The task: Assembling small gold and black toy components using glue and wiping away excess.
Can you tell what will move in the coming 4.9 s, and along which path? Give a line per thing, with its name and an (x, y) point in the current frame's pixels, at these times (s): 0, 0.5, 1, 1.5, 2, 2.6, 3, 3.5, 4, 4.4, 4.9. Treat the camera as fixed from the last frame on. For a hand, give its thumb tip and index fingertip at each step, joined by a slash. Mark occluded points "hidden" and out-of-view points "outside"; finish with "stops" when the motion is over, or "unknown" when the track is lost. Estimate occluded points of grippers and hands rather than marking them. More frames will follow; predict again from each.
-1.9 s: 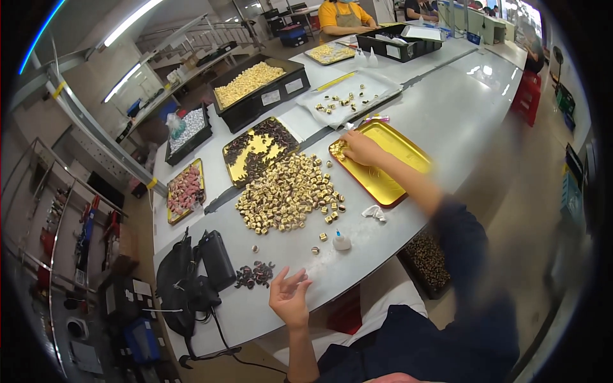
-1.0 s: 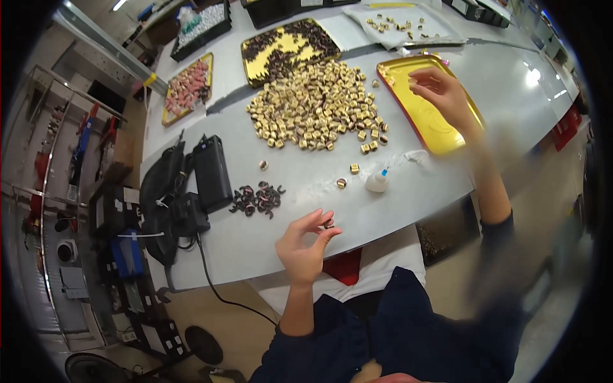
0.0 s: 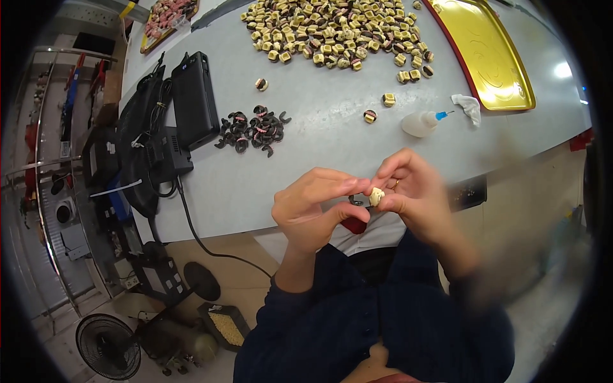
glue bottle with blue nozzle: (420, 123) (420, 123) (420, 123) (420, 123) (424, 124) (421, 146) (420, 150) (422, 147) (420, 148) (420, 149) (425, 146)
black curved toy piece: hidden hidden hidden hidden hidden (343, 181) (349, 195) (355, 199) (355, 199) stops
left hand: (371, 211)/(355, 181) (375, 215)/(369, 185) (268, 153)/(270, 140) (274, 168)/(271, 161) (286, 169)/(279, 166) (352, 193)/(343, 168) (357, 202)/(349, 182) (360, 203)/(356, 186) unknown
right hand: (379, 204)/(376, 172) (377, 209)/(371, 180) (501, 129)/(494, 110) (456, 112)/(453, 81) (423, 135)/(425, 110) (438, 149)/(416, 120) (459, 146)/(418, 123) (450, 149)/(411, 128) (445, 149)/(410, 136) (443, 147)/(409, 138) (451, 146)/(413, 138)

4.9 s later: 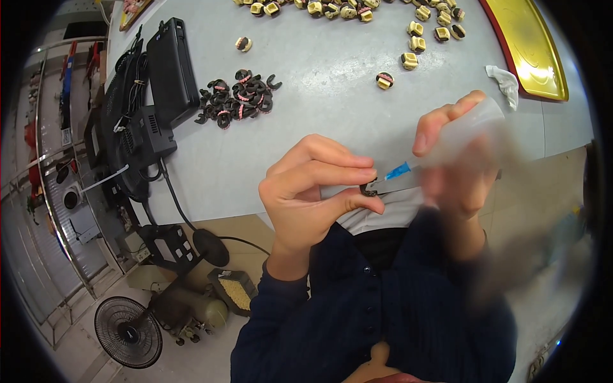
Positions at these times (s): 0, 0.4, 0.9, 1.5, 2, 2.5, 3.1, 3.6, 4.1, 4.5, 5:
glue bottle with blue nozzle: (462, 134) (459, 134) (470, 118) (440, 100) stops
black curved toy piece: (368, 188) (366, 189) (333, 183) (332, 185) (331, 176) (337, 180) (354, 184) (360, 194) hidden hidden hidden
small gold toy piece: hidden hidden hidden hidden hidden hidden (460, 177) (374, 191) (466, 172) hidden hidden
left hand: (385, 214)/(365, 175) (378, 199)/(369, 172) (355, 211)/(331, 168) (355, 209)/(333, 171) (354, 191)/(333, 166) (358, 199)/(337, 167) (370, 197)/(350, 170) (373, 207)/(356, 186) (347, 169)/(330, 148) (278, 105)/(266, 81) (285, 93)/(278, 81)
right hand: (496, 142)/(443, 116) (496, 144)/(442, 115) (494, 126)/(464, 95) (448, 120)/(465, 80) outside unknown

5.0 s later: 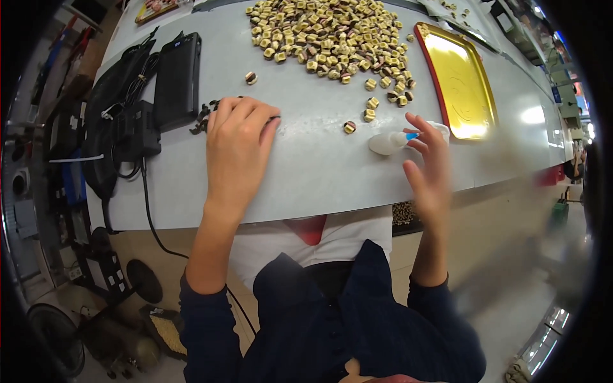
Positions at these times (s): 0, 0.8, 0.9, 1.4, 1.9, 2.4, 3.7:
glue bottle with blue nozzle: (388, 143) (415, 148) (408, 150) (395, 151) stops
black curved toy piece: hidden (333, 182) (334, 183) (336, 186) (334, 187) hidden (314, 181)
left hand: (274, 125)/(273, 115) (337, 190)/(315, 169) (337, 194)/(313, 175) (339, 202)/(311, 183) (337, 202)/(310, 184) unknown
right hand: (406, 158)/(418, 119) (416, 155)/(417, 136) (420, 153)/(409, 137) (408, 152)/(396, 141) (408, 153)/(394, 143) (411, 154)/(395, 139) (462, 88)/(459, 81)

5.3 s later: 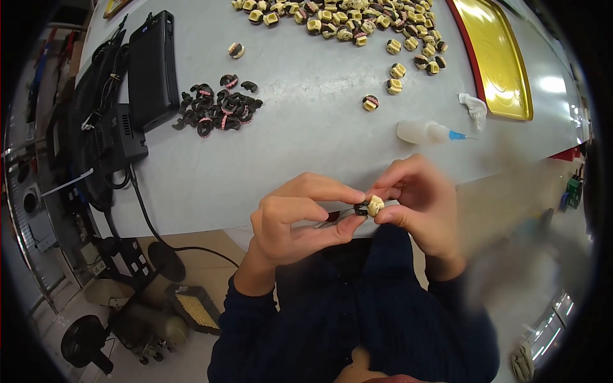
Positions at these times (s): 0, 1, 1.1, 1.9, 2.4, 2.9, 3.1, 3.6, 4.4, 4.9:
glue bottle with blue nozzle: (421, 132) (421, 132) (421, 132) (421, 132) (460, 129) (426, 142) (419, 144) (417, 146) (423, 143) (414, 147)
small gold toy piece: (375, 205) (469, 181) (475, 174) hidden hidden hidden hidden hidden hidden hidden
black curved toy piece: hidden hidden hidden (221, 157) (339, 189) (343, 193) (346, 194) stops
left hand: (364, 224)/(324, 206) (280, 161)/(273, 153) (259, 155)/(250, 145) (236, 159)/(205, 149) (343, 204)/(307, 195) (346, 207)/(304, 202) (349, 208)/(303, 203) (351, 208)/(304, 205) (351, 215)/(308, 204) (352, 216)/(308, 206)
right hand: (377, 215)/(382, 181) (473, 187)/(457, 174) (472, 180)/(461, 168) (432, 150)/(446, 105) (481, 142)/(456, 106) (457, 140)/(425, 119) (441, 139)/(420, 123) (443, 139)/(415, 125) (455, 143)/(420, 118) (452, 153)/(418, 119)

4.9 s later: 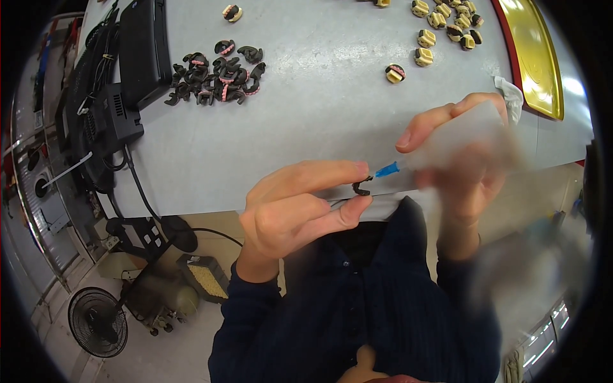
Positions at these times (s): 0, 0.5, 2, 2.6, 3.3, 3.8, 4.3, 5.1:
glue bottle with blue nozzle: (459, 140) (465, 138) (436, 99) (456, 102) stops
black curved toy piece: (361, 187) (358, 183) (350, 158) (332, 161) (337, 152) (347, 157) (318, 183) (350, 192)
small gold toy piece: hidden hidden hidden hidden hidden hidden (409, 187) (372, 184)
left hand: (368, 205)/(316, 196) (366, 201)/(314, 194) (363, 171)/(319, 160) (341, 173)/(299, 173) (341, 162)/(306, 158) (352, 163)/(316, 156) (334, 188)/(276, 194) (363, 194)/(311, 200)
right hand: (499, 152)/(455, 99) (492, 149)/(464, 97) (469, 115)/(509, 86) unknown

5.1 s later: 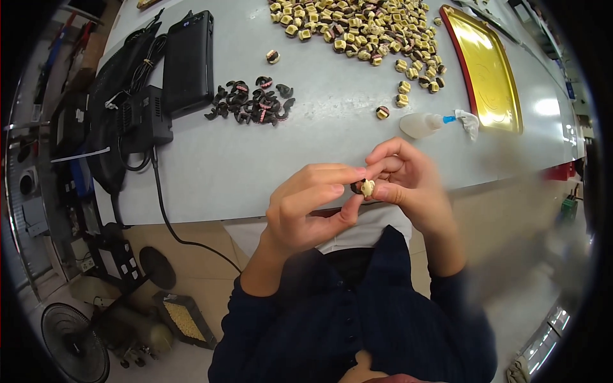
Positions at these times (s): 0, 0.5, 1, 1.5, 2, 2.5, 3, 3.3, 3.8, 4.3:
crumpled white tissue: (468, 123) (468, 123) (468, 123) (468, 123) (468, 123) (470, 123) (411, 159) (362, 188) (375, 159) (368, 171)
black curved toy piece: (356, 187) (359, 188) (378, 166) (381, 171) (359, 193) (351, 204) (360, 193) (359, 188) (358, 182) (352, 181)
small gold toy piece: (368, 188) (368, 187) (384, 172) (389, 169) (364, 187) (358, 201) (365, 189) (364, 184) (362, 177) hidden
left hand: (362, 196)/(335, 184) (360, 196)/(337, 180) (365, 205)/(339, 180) (362, 199)/(348, 177) (374, 206)/(359, 171) (367, 208)/(361, 183) (363, 196)/(369, 173) (348, 192)/(364, 167) (349, 183)/(355, 164) (344, 188)/(353, 163)
right hand: (375, 190)/(369, 160) (372, 191)/(364, 159) (387, 180)/(370, 155) (405, 166)/(371, 158) (373, 181)/(367, 180) (474, 139)/(484, 130) (482, 162)/(490, 154) (375, 205)/(362, 192) (384, 193)/(375, 171) (380, 199)/(364, 179)

